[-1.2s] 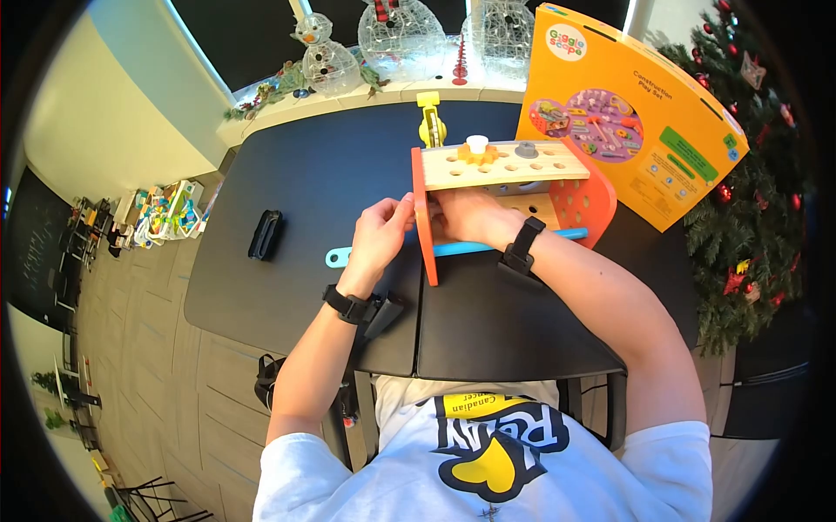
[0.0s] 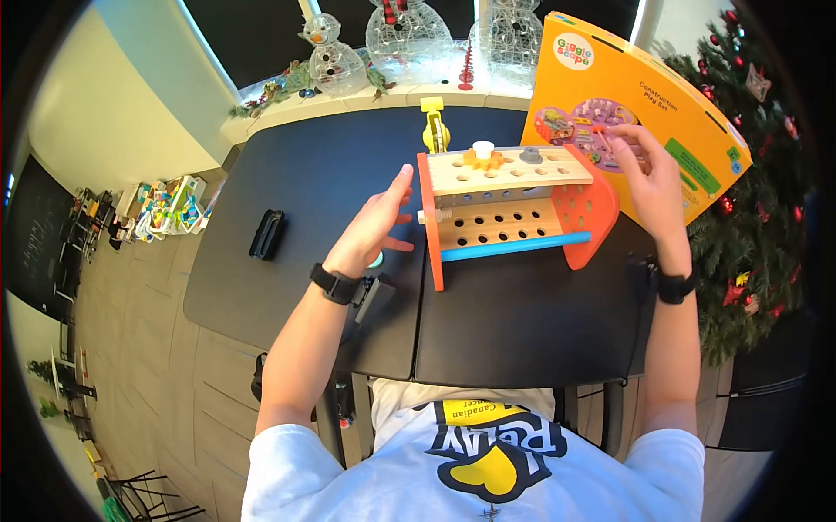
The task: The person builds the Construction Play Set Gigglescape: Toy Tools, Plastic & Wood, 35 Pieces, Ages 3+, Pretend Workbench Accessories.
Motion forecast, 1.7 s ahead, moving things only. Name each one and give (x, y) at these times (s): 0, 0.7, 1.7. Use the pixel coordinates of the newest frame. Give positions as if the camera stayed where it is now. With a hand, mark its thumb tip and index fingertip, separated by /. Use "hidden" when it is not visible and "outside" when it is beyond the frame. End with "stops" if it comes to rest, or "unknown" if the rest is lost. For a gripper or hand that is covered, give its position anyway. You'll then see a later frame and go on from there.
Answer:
wooden toy workbench with orange sides: (512, 206) (490, 173) (479, 188)
left hand: (406, 167)/(408, 192) (400, 162)/(410, 148) (356, 277)/(357, 250)
right hand: (614, 143)/(609, 134) (586, 160)/(563, 152) (564, 206)/(562, 157)

